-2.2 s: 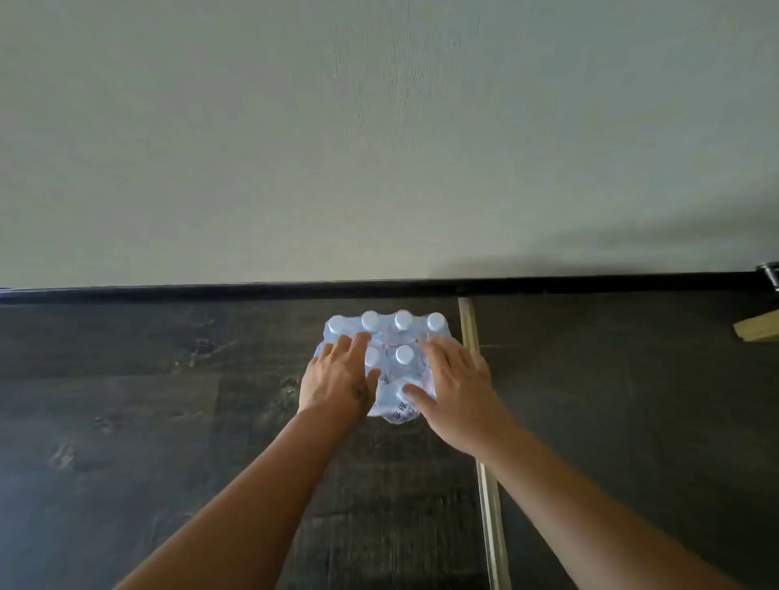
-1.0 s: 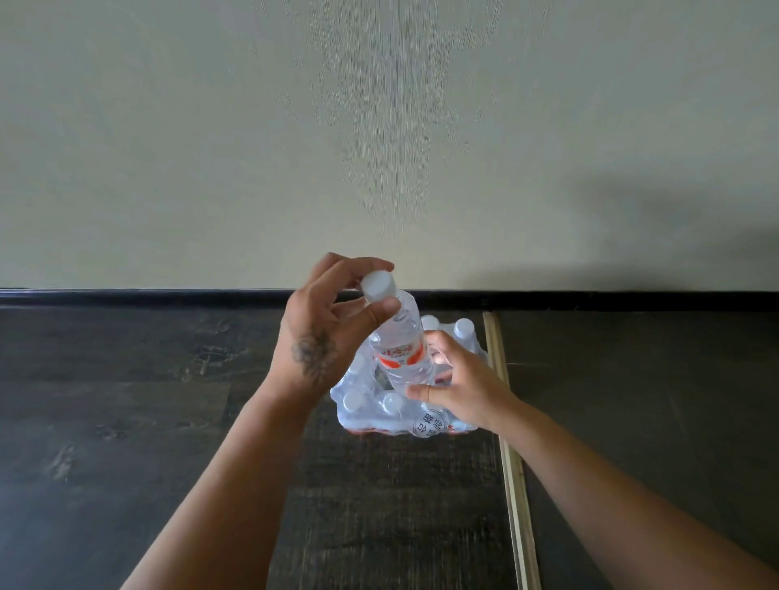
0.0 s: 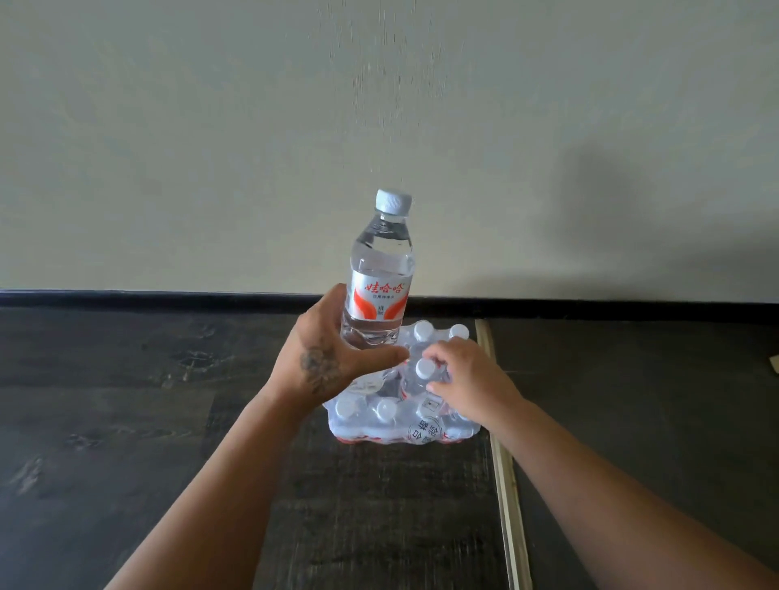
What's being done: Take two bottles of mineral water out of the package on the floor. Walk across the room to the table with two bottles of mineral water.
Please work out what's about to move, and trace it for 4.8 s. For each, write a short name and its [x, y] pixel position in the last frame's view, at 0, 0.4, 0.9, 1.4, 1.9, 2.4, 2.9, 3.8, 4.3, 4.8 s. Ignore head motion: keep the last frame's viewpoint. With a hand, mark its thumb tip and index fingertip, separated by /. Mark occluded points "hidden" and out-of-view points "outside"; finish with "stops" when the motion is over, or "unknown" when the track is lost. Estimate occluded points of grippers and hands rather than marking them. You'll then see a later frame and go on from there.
clear water bottle with white cap and red-white label: [377, 294] [367, 285] [343, 262] [374, 271] [393, 280] [354, 265] hidden hidden hidden hidden
clear water bottle with white cap and red-white label: [420, 380] [419, 372] [431, 306] [435, 295] [440, 298] [447, 282] [727, 148] hidden hidden hidden
left hand: [408, 348]/[375, 297] [402, 340]/[368, 292] [388, 309]/[357, 274] [407, 323]/[387, 284] [431, 329]/[401, 280] [392, 308]/[376, 286] unknown
right hand: [427, 385]/[426, 356] [428, 363]/[425, 345] [450, 254]/[449, 238] [447, 255]/[448, 227] [401, 331]/[429, 285] [422, 306]/[439, 279] unknown

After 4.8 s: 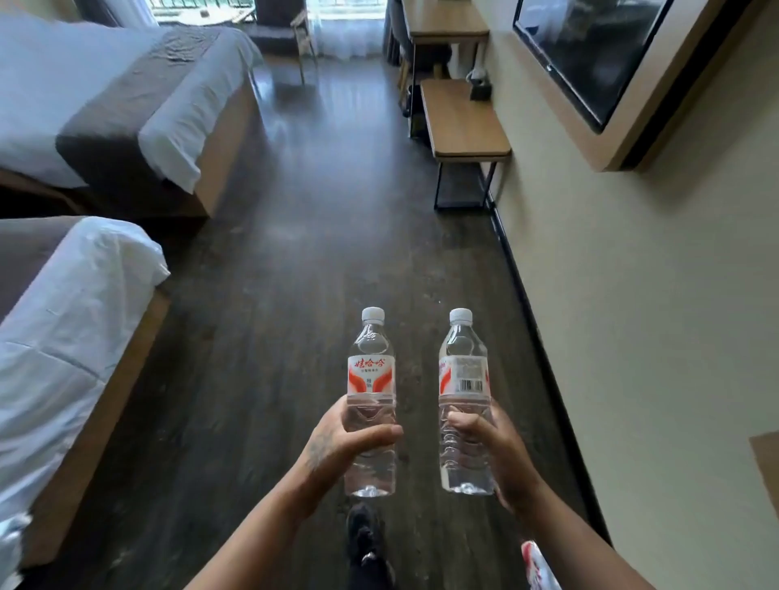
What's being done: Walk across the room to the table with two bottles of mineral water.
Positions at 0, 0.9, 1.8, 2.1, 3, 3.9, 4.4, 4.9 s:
clear water bottle with white cap and red-white label: [371, 403] [335, 161] [325, 36] [330, 18] outside outside outside outside
clear water bottle with white cap and red-white label: [465, 403] [388, 163] [358, 36] [358, 20] outside outside outside outside
left hand: [400, 434]/[386, 405] [349, 160]/[344, 171] [334, 33]/[333, 45] [337, 16]/[335, 27] outside outside outside outside
right hand: [450, 425]/[442, 408] [378, 162]/[380, 176] [351, 31]/[355, 46] [352, 18]/[354, 28] outside outside outside outside

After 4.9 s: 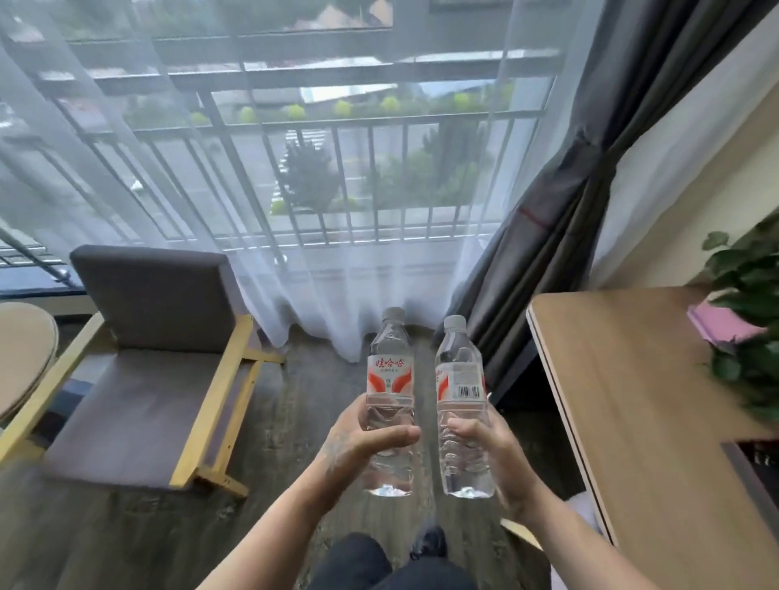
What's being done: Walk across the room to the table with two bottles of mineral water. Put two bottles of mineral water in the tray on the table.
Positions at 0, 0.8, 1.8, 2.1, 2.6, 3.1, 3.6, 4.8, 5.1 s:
clear water bottle with white cap and red-white label: [389, 404] [506, 355] outside outside outside outside outside outside outside
clear water bottle with white cap and red-white label: [461, 409] [569, 409] outside outside outside outside outside outside outside
left hand: [423, 431]/[413, 403] [518, 382]/[515, 368] outside outside outside outside outside outside outside
right hand: [447, 424]/[444, 396] [549, 411]/[553, 399] outside outside outside outside outside outside outside

